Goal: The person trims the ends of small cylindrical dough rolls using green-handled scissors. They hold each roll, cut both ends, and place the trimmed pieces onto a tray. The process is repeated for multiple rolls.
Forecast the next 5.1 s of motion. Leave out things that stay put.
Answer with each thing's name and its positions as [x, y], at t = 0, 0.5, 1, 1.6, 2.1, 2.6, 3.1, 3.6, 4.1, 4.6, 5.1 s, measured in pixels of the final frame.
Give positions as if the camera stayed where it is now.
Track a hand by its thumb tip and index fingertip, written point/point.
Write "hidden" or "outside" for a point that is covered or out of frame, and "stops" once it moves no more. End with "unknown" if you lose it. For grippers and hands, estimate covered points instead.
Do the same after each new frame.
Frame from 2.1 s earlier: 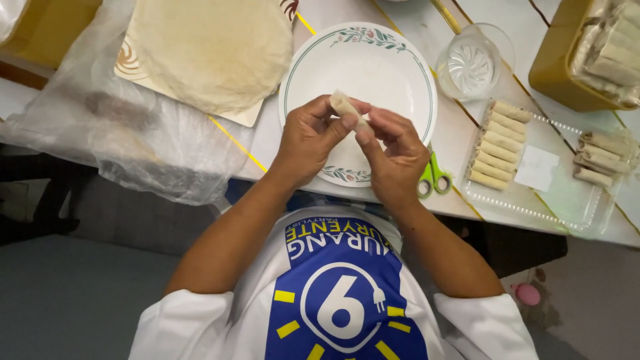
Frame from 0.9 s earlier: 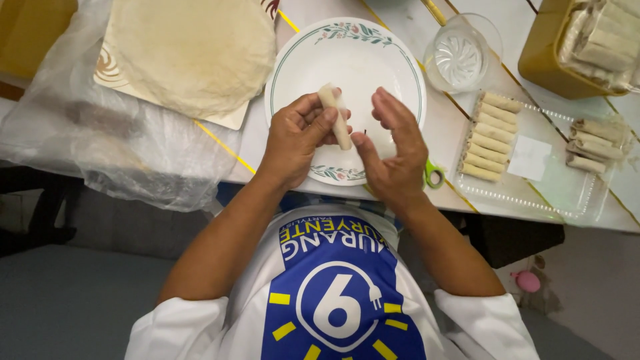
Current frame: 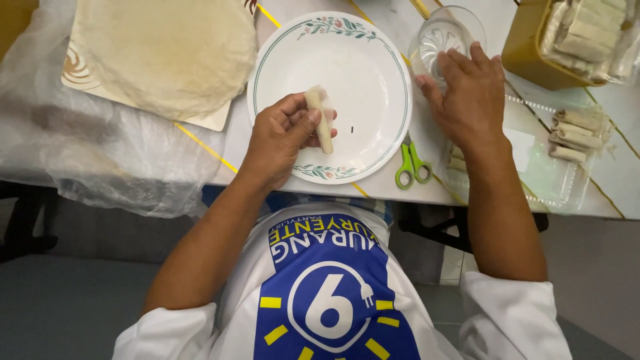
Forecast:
small cylindrical dough roll: [321, 120] [320, 121] [322, 123] [314, 112] [330, 116] [337, 121] [329, 134] [323, 129] [310, 119] [318, 118] [329, 134]
left hand: [318, 112]/[325, 98] [318, 114]/[323, 100] [322, 113]/[328, 100] [310, 104]/[312, 86] [332, 123]/[330, 92] [344, 151]/[340, 82] [346, 156]/[360, 134] [330, 134]/[348, 122] [301, 111]/[322, 106] [333, 127]/[336, 116] [341, 139]/[344, 123]
right hand: [420, 80]/[441, 55] [438, 86]/[433, 71] [326, 168]/[329, 97] [343, 152]/[353, 98] [328, 136]/[335, 117] [338, 139]/[337, 125] [329, 144]/[324, 132] [333, 157]/[345, 137] [312, 163]/[345, 122] [339, 145]/[352, 130] [334, 148]/[346, 118]

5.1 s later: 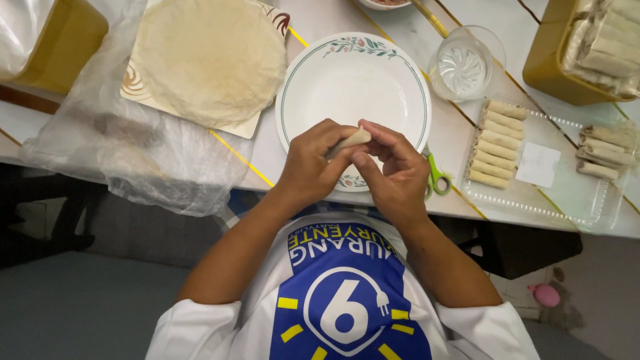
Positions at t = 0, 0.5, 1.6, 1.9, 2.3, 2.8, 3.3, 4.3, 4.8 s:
small cylindrical dough roll: [349, 142] [352, 145] [353, 155] [351, 156] [354, 152] [355, 149] [352, 147] [357, 154] [353, 144]
left hand: [361, 146]/[364, 132] [358, 155]/[361, 125] [367, 166]/[361, 146] [358, 160]/[354, 143] [363, 159]/[361, 133] [363, 155]/[365, 132] [358, 153]/[358, 134] [367, 169]/[364, 139] [362, 156]/[356, 131]
right hand: [354, 155]/[365, 127] [360, 152]/[369, 131] [366, 157]/[385, 121] [362, 161]/[382, 121] [365, 155]/[384, 127] [369, 155]/[389, 126] [361, 166]/[380, 135] [371, 151]/[372, 147] [366, 171]/[363, 136]

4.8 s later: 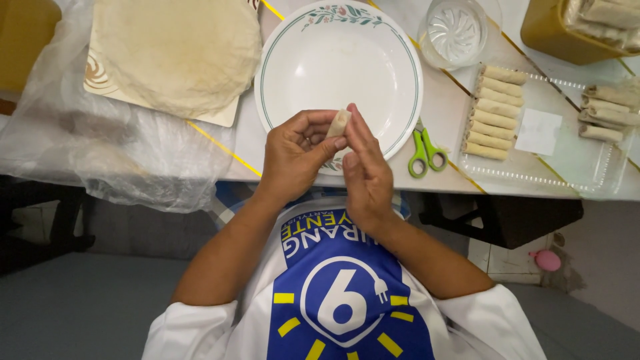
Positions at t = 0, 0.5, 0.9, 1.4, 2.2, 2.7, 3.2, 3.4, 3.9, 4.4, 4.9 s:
small cylindrical dough roll: [337, 127] [336, 124] [336, 124] [326, 124] [324, 126] [326, 134] [321, 134] stops
green-handled scissors: [421, 140] [421, 140] [421, 140] [421, 140] [421, 141] [418, 165] [422, 185] [431, 195] [376, 173] [357, 171] [352, 168]
left hand: [348, 139]/[340, 111] [348, 137]/[337, 108] [345, 139]/[341, 110] [336, 135]/[330, 110] [332, 136]/[329, 115] [335, 146]/[333, 124] [330, 144]/[330, 125] [331, 141]/[332, 123] [337, 140]/[340, 126] [339, 142]/[343, 125] [335, 144]/[338, 130]
right hand: [352, 156]/[347, 117] [346, 162]/[345, 118] [345, 167]/[344, 123] [366, 165]/[369, 148] [419, 165]/[432, 158] [408, 192]/[428, 184] [427, 215]/[435, 199] [425, 229]/[433, 204] [378, 218]/[371, 183] [362, 215]/[352, 183] [354, 213]/[350, 181]

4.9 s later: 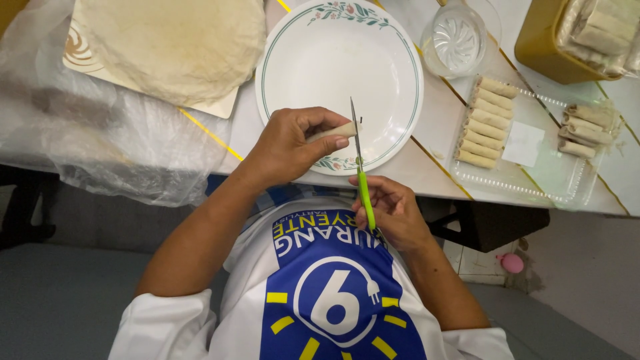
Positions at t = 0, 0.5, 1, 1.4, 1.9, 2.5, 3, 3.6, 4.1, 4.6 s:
small cylindrical dough roll: [332, 132] [329, 134] [329, 137] [325, 141] [318, 145] [318, 143] [321, 146] [335, 135] [333, 127] [333, 129]
green-handled scissors: [360, 167] [358, 170] [357, 175] [356, 176] [354, 176] [354, 174] [356, 175] [399, 172] [433, 163] [425, 162]
left hand: [346, 142]/[349, 128] [343, 143]/[347, 134] [341, 145]/[348, 130] [338, 146]/[343, 142] [335, 143]/[339, 145] [337, 140]/[339, 143] [336, 143]/[338, 149] [352, 148]/[359, 131] [350, 141]/[353, 120] [350, 143]/[350, 119]
right hand: [357, 213]/[352, 180] [357, 214]/[351, 182] [354, 218]/[349, 187] [352, 218]/[347, 186] [351, 217]/[345, 186] [352, 218]/[346, 186] [353, 217]/[347, 187] [385, 209]/[386, 178] [408, 190]/[428, 169] [407, 191]/[423, 175]

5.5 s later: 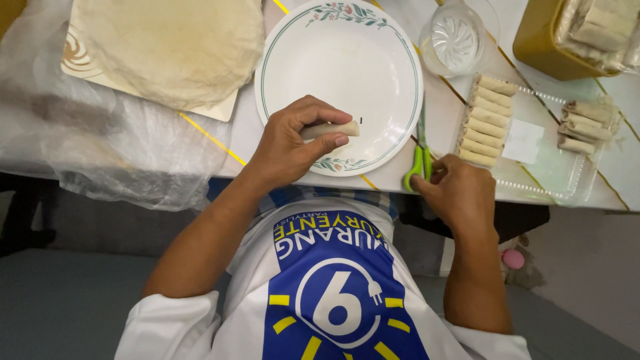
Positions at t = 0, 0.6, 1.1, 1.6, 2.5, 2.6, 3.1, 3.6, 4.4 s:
small cylindrical dough roll: [331, 130] [332, 132] [344, 141] [341, 146] stops
left hand: [348, 139]/[349, 118] [345, 136]/[349, 117] [355, 148]/[360, 129] [348, 154]/[351, 134] [338, 153]/[342, 131] [337, 152]/[341, 130] [340, 154]/[344, 134] [342, 157]/[348, 136] [347, 162]/[349, 139]
right hand: [414, 178]/[436, 169] [410, 172]/[424, 167] [357, 170]/[372, 122] [352, 155]/[359, 135] [348, 152]/[356, 127] [348, 151]/[356, 129] [349, 152]/[360, 127] [343, 159]/[353, 132] [354, 152]/[370, 120]

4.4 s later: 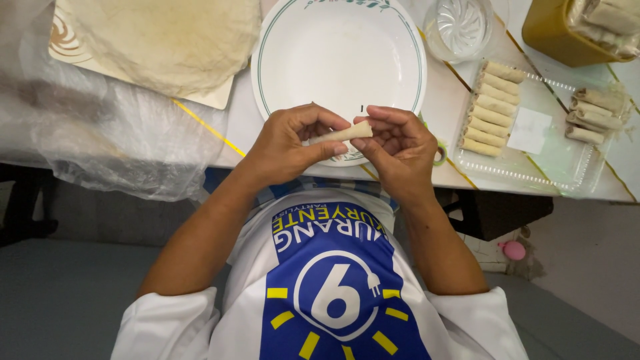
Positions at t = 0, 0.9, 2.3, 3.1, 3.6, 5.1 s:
small cylindrical dough roll: [341, 134] [337, 128] [326, 131] [332, 131] [336, 134] [326, 139]
green-handled scissors: [432, 142] [432, 142] [412, 158] [414, 188] [363, 183] [346, 188]
left hand: [348, 152]/[351, 128] [345, 137]/[350, 119] [341, 139]/[337, 123] [344, 137]/[352, 121] [349, 140]/[357, 124] [338, 143]/[346, 123]
right hand: [355, 141]/[372, 108] [428, 162]/[439, 153] [408, 190]/[436, 182] [410, 225]/[408, 194] [370, 229]/[355, 188] [356, 226]/[348, 192]

